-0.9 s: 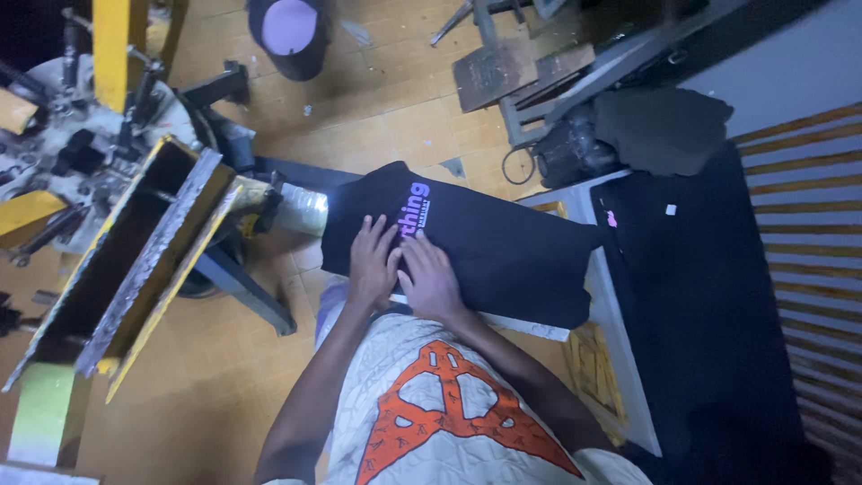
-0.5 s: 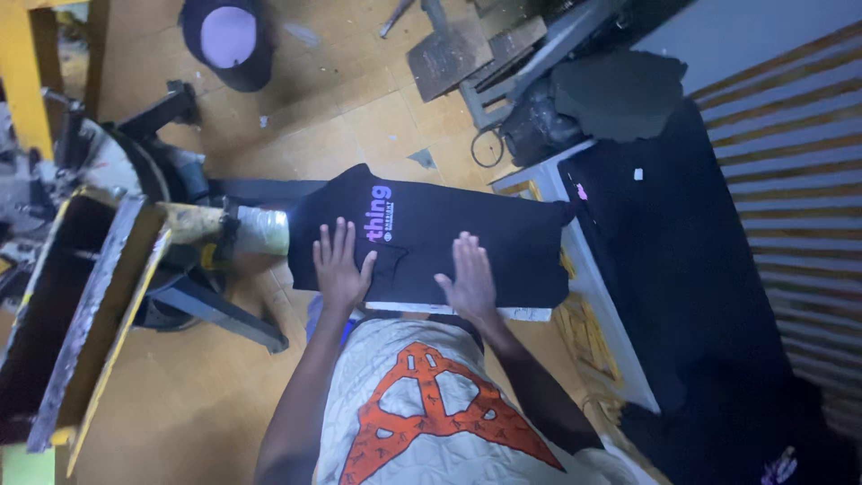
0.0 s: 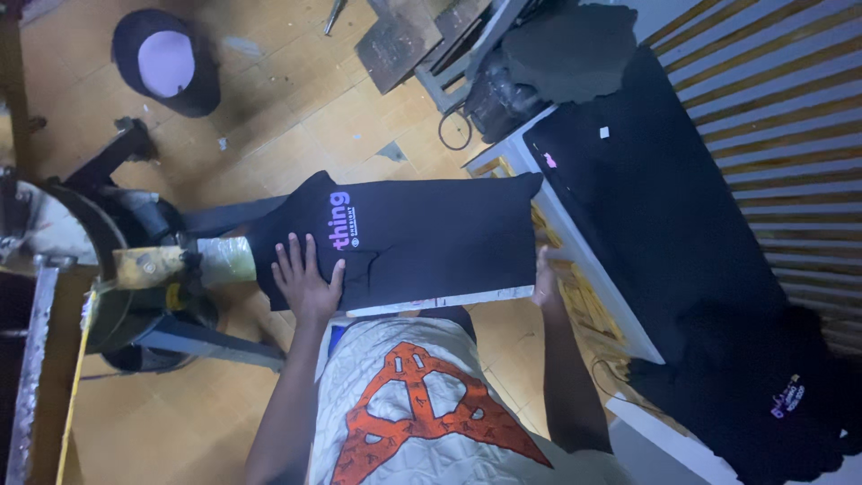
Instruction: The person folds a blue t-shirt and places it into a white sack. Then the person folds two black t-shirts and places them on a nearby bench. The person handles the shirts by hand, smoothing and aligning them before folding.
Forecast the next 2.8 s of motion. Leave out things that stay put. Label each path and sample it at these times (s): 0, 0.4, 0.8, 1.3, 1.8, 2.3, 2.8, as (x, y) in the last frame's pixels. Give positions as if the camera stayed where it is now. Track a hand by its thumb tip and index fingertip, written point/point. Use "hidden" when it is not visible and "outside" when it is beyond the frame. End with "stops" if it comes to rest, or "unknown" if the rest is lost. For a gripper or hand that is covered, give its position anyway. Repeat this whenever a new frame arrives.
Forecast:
black t-shirt with purple lettering: (401, 244) (401, 244) (401, 244) (418, 251) (409, 250) (396, 226) (401, 254)
left hand: (343, 262)/(311, 238) (342, 261)/(312, 236) (313, 237)/(289, 222) (308, 215)/(303, 225) (307, 195)/(300, 207) (264, 204)/(260, 204) (266, 263)/(244, 241)
right hand: (525, 243)/(524, 239) (536, 239)/(534, 238) (550, 222)/(546, 227) (508, 180)/(502, 191) (519, 158)/(524, 156) (558, 189)/(558, 179) (551, 246)/(550, 231)

